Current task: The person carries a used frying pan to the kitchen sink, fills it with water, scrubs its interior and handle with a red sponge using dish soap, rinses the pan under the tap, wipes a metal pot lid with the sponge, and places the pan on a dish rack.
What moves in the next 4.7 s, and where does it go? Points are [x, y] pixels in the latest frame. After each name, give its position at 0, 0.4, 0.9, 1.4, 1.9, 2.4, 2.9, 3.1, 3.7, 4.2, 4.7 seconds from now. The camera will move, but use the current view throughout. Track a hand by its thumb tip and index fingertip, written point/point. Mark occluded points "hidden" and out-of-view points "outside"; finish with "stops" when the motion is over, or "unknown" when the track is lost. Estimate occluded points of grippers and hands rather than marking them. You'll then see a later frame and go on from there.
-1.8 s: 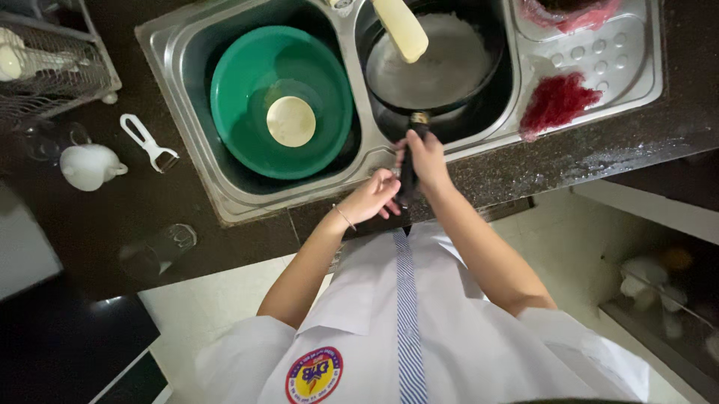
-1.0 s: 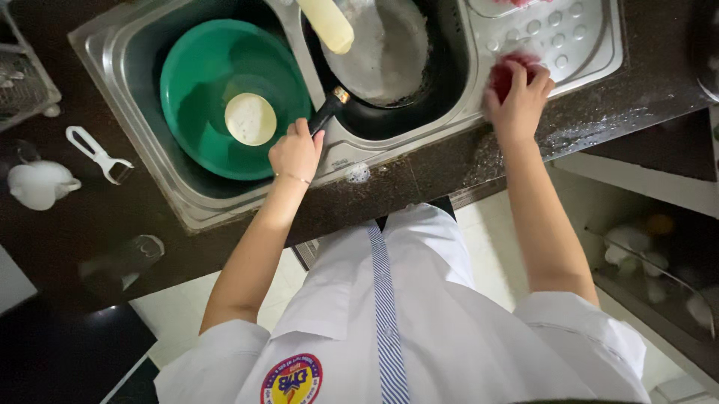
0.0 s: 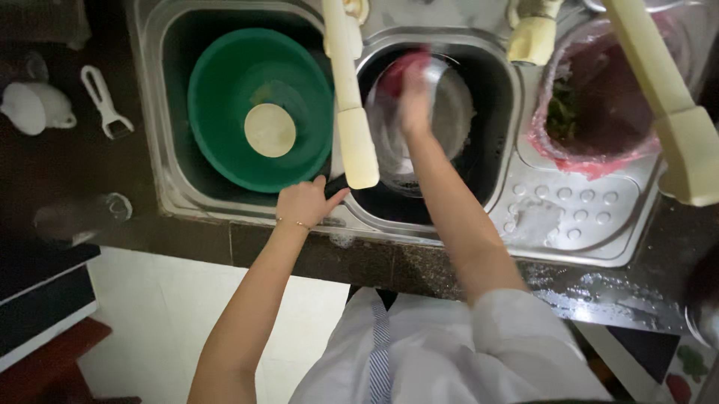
red mesh sponge: [404, 72] [431, 67] [418, 153] [410, 161] [401, 169] [452, 130] [451, 152] [419, 69] [407, 104] [398, 131] [395, 149]
left hand: [346, 192]/[318, 191] [351, 193]/[322, 193] [354, 190]/[328, 189] [357, 190]/[330, 191] [359, 185]/[333, 188] [360, 183]/[333, 185] [360, 184]/[333, 188] [360, 184]/[332, 187] [361, 185]/[331, 186] [360, 183]/[331, 184] [355, 162]/[336, 164]
right hand: [387, 80]/[381, 75] [414, 97]/[426, 82] [413, 158]/[414, 152] [394, 159]/[397, 138] [410, 152]/[401, 137] [434, 111]/[445, 92] [439, 142]/[443, 130] [403, 89]/[407, 76] [411, 133]/[419, 125] [403, 121]/[404, 108] [401, 140]/[399, 131]

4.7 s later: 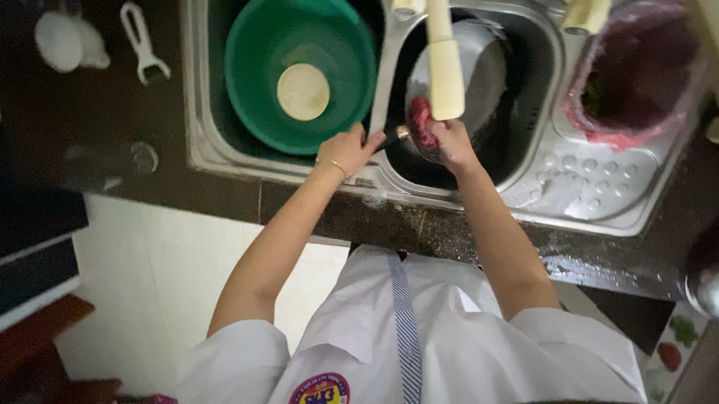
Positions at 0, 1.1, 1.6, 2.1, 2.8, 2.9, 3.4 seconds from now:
red mesh sponge: [422, 121] [414, 112] [438, 118] [410, 103] [415, 98] [414, 103] [418, 112]
left hand: [383, 131]/[360, 135] [412, 99]/[402, 73] [437, 77]/[448, 81] [400, 77]/[421, 77] [408, 64]/[441, 65] [410, 65]/[447, 69] [415, 69]/[446, 67]
right hand: [429, 113]/[425, 105] [429, 71]/[409, 72] [426, 118]/[429, 118] [406, 88]/[416, 77] [427, 100]/[434, 77] [421, 97]/[431, 87] [411, 79]/[418, 74]

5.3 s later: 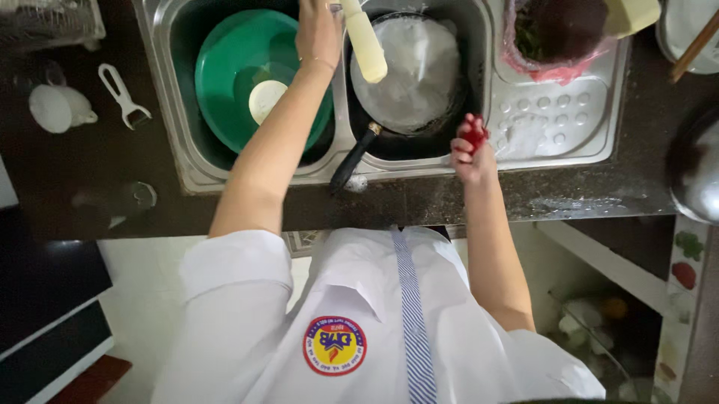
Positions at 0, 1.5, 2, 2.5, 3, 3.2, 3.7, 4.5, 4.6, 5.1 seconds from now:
red mesh sponge: [474, 136] [451, 141] [432, 130] [459, 171] [370, 114] [355, 114] [361, 109] [455, 123] [461, 120] [460, 114]
orange dish soap bottle: hidden hidden outside outside outside [277, 1] outside outside outside outside
right hand: [478, 105]/[466, 109] [458, 131]/[446, 117] [454, 114]/[430, 107] [486, 161]/[469, 150] [396, 91]/[369, 75] [380, 76]/[349, 61] [378, 97]/[353, 82] [475, 116]/[457, 124] [480, 109]/[459, 123] [478, 99]/[455, 115]

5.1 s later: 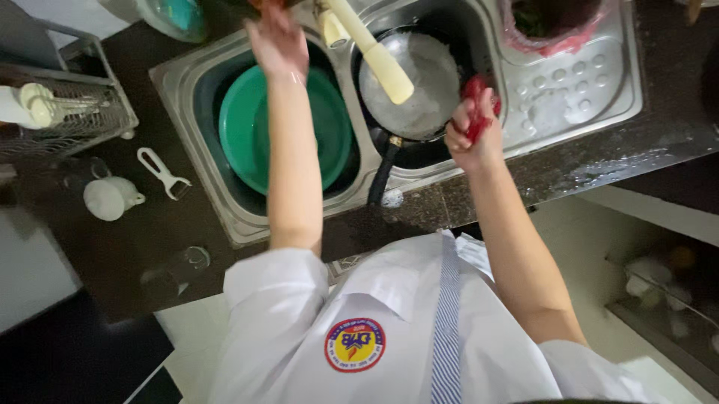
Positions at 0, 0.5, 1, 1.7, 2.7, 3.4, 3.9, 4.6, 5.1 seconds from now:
red mesh sponge: [479, 108] [440, 111] [459, 103] [446, 110] [424, 121] [466, 102] [431, 110] [426, 140] [439, 62]
left hand: [250, 32]/[266, 9] [420, 81]/[425, 69] [433, 93]/[448, 70] [410, 75]/[420, 74] [392, 83]/[411, 81] [374, 152]/[363, 151] [370, 162]/[344, 168] [373, 170]/[349, 180] [370, 166]/[347, 176]
right hand: [492, 89]/[474, 110] [441, 134]/[443, 111] [452, 99]/[442, 98] [452, 101]/[449, 98] [469, 130]/[466, 120] [471, 67]/[448, 89] [432, 118]/[428, 112] [410, 111]/[413, 108] [417, 54]/[410, 60]

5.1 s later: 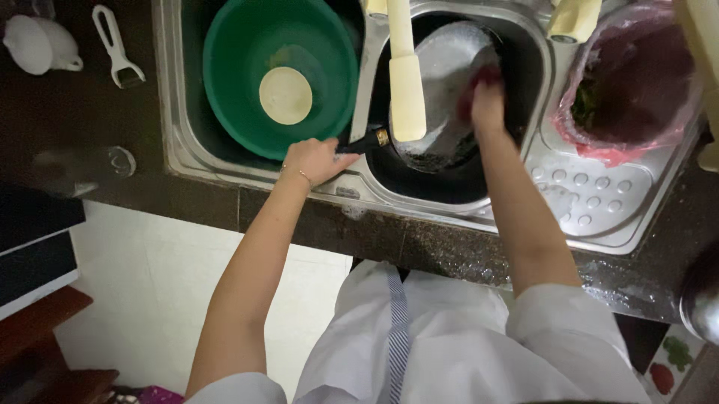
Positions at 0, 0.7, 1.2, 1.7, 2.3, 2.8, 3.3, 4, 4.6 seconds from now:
red mesh sponge: [480, 90] [394, 105] [398, 104] [450, 110] [398, 110] [437, 147] [445, 102] [480, 52] [446, 43]
right hand: [463, 70]/[453, 70] [390, 94]/[403, 72] [393, 87]/[398, 68] [429, 118]/[442, 109] [410, 96]/[404, 104] [426, 146]/[432, 140] [437, 114]/[433, 95] [477, 39]/[464, 41] [425, 56]/[417, 64]

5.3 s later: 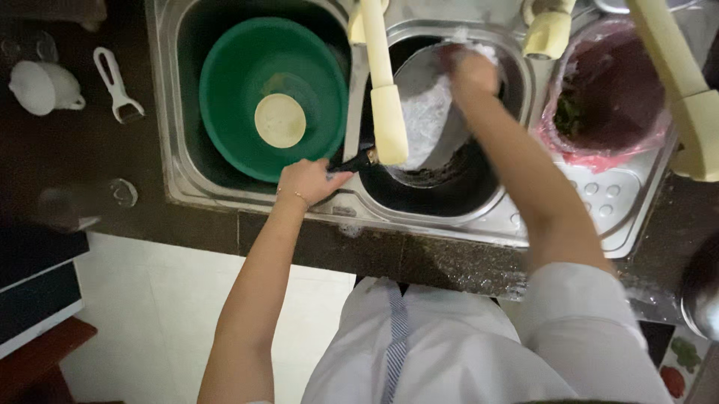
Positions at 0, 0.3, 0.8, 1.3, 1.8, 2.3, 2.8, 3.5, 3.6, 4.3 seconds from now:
red mesh sponge: [458, 58] [416, 162] [437, 139] [419, 168] [386, 146] [469, 74] [466, 65] [345, 172] [344, 158] [353, 175]
left hand: [351, 176]/[323, 174] [351, 178]/[324, 176] [354, 177]/[326, 175] [355, 174]/[326, 173] [353, 171]/[325, 170] [354, 173]/[325, 172] [353, 172]/[326, 170] [332, 138]/[344, 167] [314, 134]/[352, 160] [312, 136]/[334, 148]
right hand: [441, 70]/[439, 69] [407, 148]/[407, 132] [413, 136]/[418, 129] [420, 170]/[422, 162] [382, 132]/[381, 126] [478, 48]/[452, 57] [440, 86]/[446, 81] [333, 181]/[340, 168] [327, 174]/[339, 166] [346, 179]/[353, 173]

